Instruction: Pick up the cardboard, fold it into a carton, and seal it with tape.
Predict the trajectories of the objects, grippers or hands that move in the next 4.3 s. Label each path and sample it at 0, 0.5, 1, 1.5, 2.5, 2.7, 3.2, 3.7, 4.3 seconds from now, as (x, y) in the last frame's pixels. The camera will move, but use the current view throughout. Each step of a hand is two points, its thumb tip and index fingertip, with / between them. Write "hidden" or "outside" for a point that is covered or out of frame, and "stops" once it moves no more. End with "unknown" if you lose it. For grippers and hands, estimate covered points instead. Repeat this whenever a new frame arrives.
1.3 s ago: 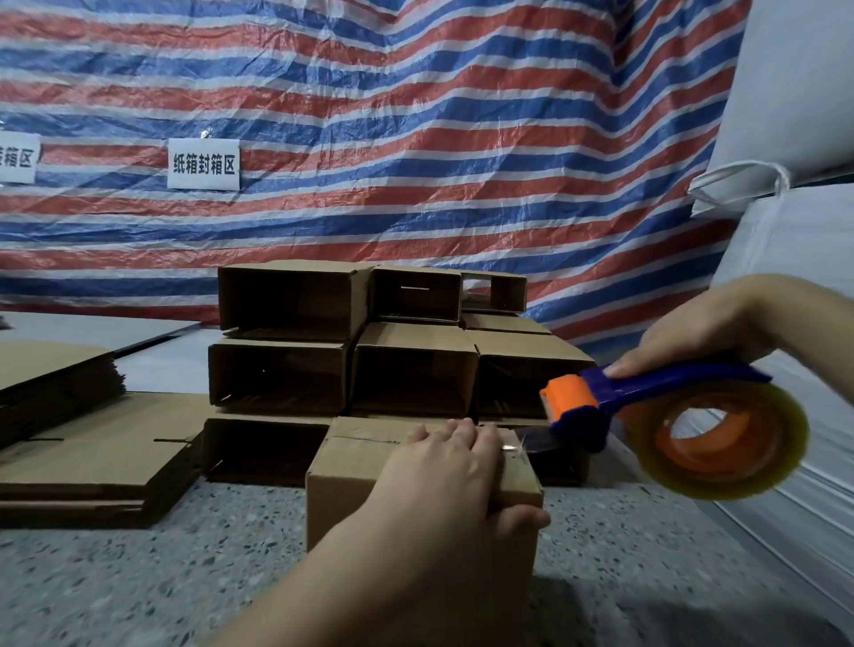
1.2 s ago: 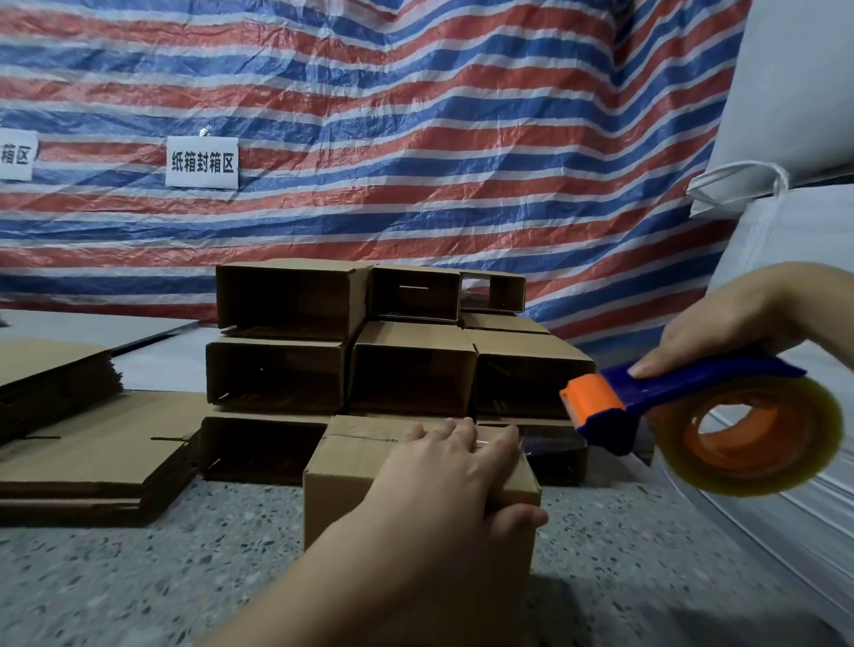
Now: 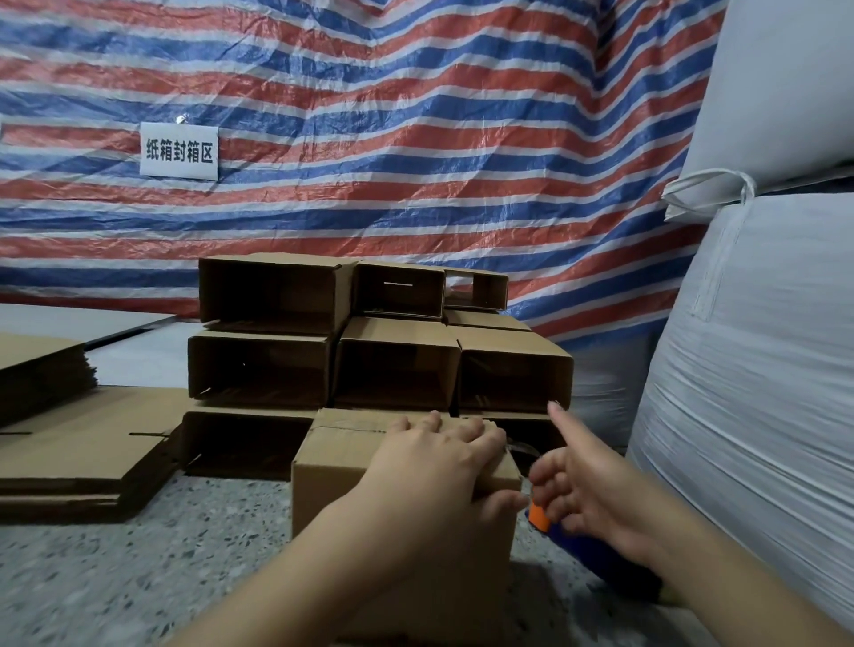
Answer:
brown cardboard carton: (404, 520) (404, 522) (405, 522) (410, 520) (411, 531) (466, 375) (525, 251) (499, 284) (486, 294)
left hand: (521, 493)/(507, 422) (519, 492)/(493, 405) (503, 465)/(479, 411) (326, 470)/(313, 413) (337, 462)/(332, 461) (362, 305)/(363, 294) (477, 228)/(487, 207) (467, 264)/(473, 256) (478, 276)/(458, 263)
right hand: (543, 406)/(521, 484) (499, 446)/(471, 478) (507, 462)/(488, 417) (515, 482)/(486, 439) (494, 491)/(476, 506) (562, 345)/(535, 350) (575, 213)/(565, 221) (538, 262)/(530, 265) (537, 271)/(533, 282)

